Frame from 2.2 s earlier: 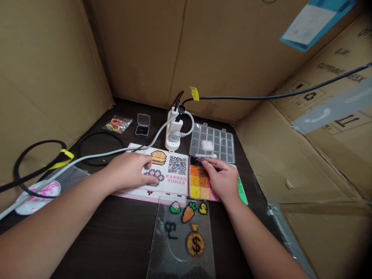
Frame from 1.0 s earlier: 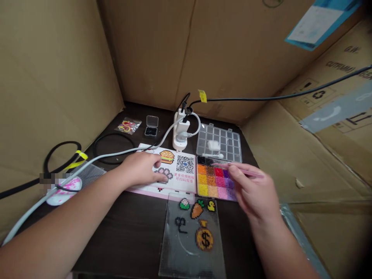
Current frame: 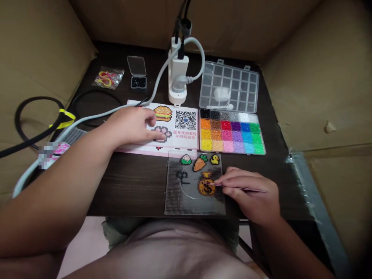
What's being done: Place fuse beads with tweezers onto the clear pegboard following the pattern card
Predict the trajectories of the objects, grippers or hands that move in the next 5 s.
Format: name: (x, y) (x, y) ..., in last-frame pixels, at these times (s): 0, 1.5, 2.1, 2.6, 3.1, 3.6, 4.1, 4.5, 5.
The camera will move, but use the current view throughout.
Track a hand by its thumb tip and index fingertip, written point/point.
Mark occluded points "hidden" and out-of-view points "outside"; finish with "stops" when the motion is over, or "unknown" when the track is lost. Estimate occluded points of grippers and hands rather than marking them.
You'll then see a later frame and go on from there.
pink tweezers: (234, 187) (216, 184) (214, 185) (214, 185) (214, 185) (214, 186) (215, 185) (227, 182) (259, 127)
left hand: (163, 135)/(151, 126) (164, 138)/(150, 129) (164, 138)/(151, 127) (164, 138)/(151, 127) (164, 138)/(152, 127) (164, 131)/(154, 127) (175, 178)/(180, 187) (158, 127)/(157, 129) (162, 137)/(155, 137)
right hand: (221, 185)/(219, 187) (204, 184)/(201, 186) (204, 185)/(200, 188) (204, 185)/(199, 187) (203, 186)/(199, 188) (203, 186)/(199, 189) (203, 186)/(200, 188) (215, 178)/(214, 181) (241, 125)/(242, 121)

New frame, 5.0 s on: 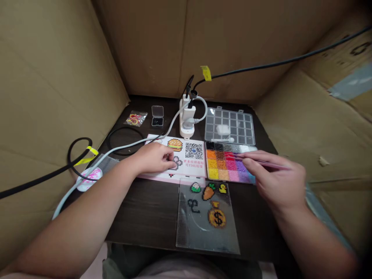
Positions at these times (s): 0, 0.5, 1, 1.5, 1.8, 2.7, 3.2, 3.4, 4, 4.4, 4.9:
pink tweezers: (256, 161) (230, 146) (230, 145) (230, 146) (230, 146) (230, 146) (230, 146) (229, 145) (228, 145) (231, 144) (257, 182)
right hand: (241, 158)/(242, 155) (224, 144)/(223, 144) (223, 143)/(222, 144) (221, 144)/(220, 144) (221, 143)/(221, 144) (221, 144)/(220, 144) (221, 142)/(220, 143) (219, 142)/(218, 142) (219, 142)/(218, 143) (223, 141)/(223, 142) (243, 180)/(247, 178)

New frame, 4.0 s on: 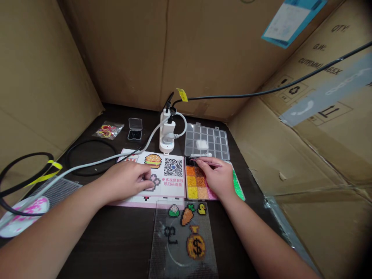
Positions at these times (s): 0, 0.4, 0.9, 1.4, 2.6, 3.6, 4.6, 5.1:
pink tweezers: (206, 163) (208, 162) (232, 206) (206, 245) (203, 244) (232, 214) (208, 165) (209, 165)
right hand: (197, 160)/(197, 160) (201, 159)/(202, 159) (220, 204)/(223, 201) (196, 246)/(193, 247) (192, 248)/(188, 248) (220, 208)/(220, 206) (201, 162)/(201, 164) (201, 162)/(201, 163)

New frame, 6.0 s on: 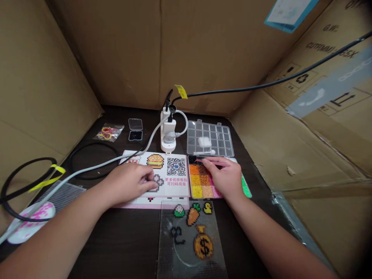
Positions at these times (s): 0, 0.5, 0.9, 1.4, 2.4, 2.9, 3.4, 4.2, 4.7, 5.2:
pink tweezers: (212, 163) (212, 163) (212, 162) (211, 160) (218, 164) (235, 220) (217, 245) (214, 247) (222, 236) (213, 163)
right hand: (203, 159)/(203, 160) (202, 159)/(203, 160) (203, 158)/(204, 160) (203, 157)/(204, 158) (208, 159)/(209, 159) (222, 213)/(225, 211) (206, 245)/(203, 247) (204, 248)/(198, 249) (212, 233)/(210, 235) (204, 159)/(204, 159)

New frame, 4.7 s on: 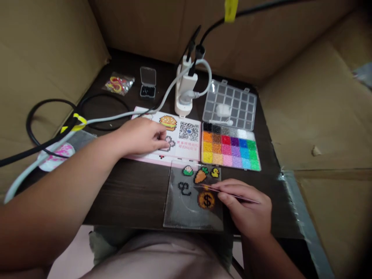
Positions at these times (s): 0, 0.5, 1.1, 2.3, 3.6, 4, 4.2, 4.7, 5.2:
pink tweezers: (230, 194) (234, 130) (231, 129) (254, 144) (217, 196) (220, 195) (231, 186) (246, 129) (235, 131)
right hand: (219, 191)/(219, 191) (224, 124)/(223, 125) (222, 124)/(222, 126) (244, 141)/(243, 142) (208, 196)/(205, 197) (211, 192)/(210, 193) (220, 183)/(218, 185) (233, 122)/(235, 122) (226, 126)/(227, 127)

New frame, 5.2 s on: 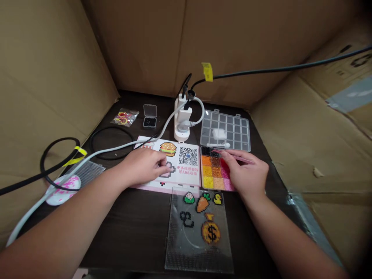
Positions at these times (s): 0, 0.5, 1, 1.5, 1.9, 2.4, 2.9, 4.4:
pink tweezers: (231, 156) (227, 155) (225, 154) (225, 155) (235, 157) (252, 209) (225, 222) (240, 211)
right hand: (222, 151)/(223, 152) (217, 152)/(218, 153) (217, 151)/(217, 153) (216, 152)/(216, 153) (224, 150)/(224, 151) (238, 204)/(240, 204) (214, 218)/(214, 223) (227, 206)/(227, 207)

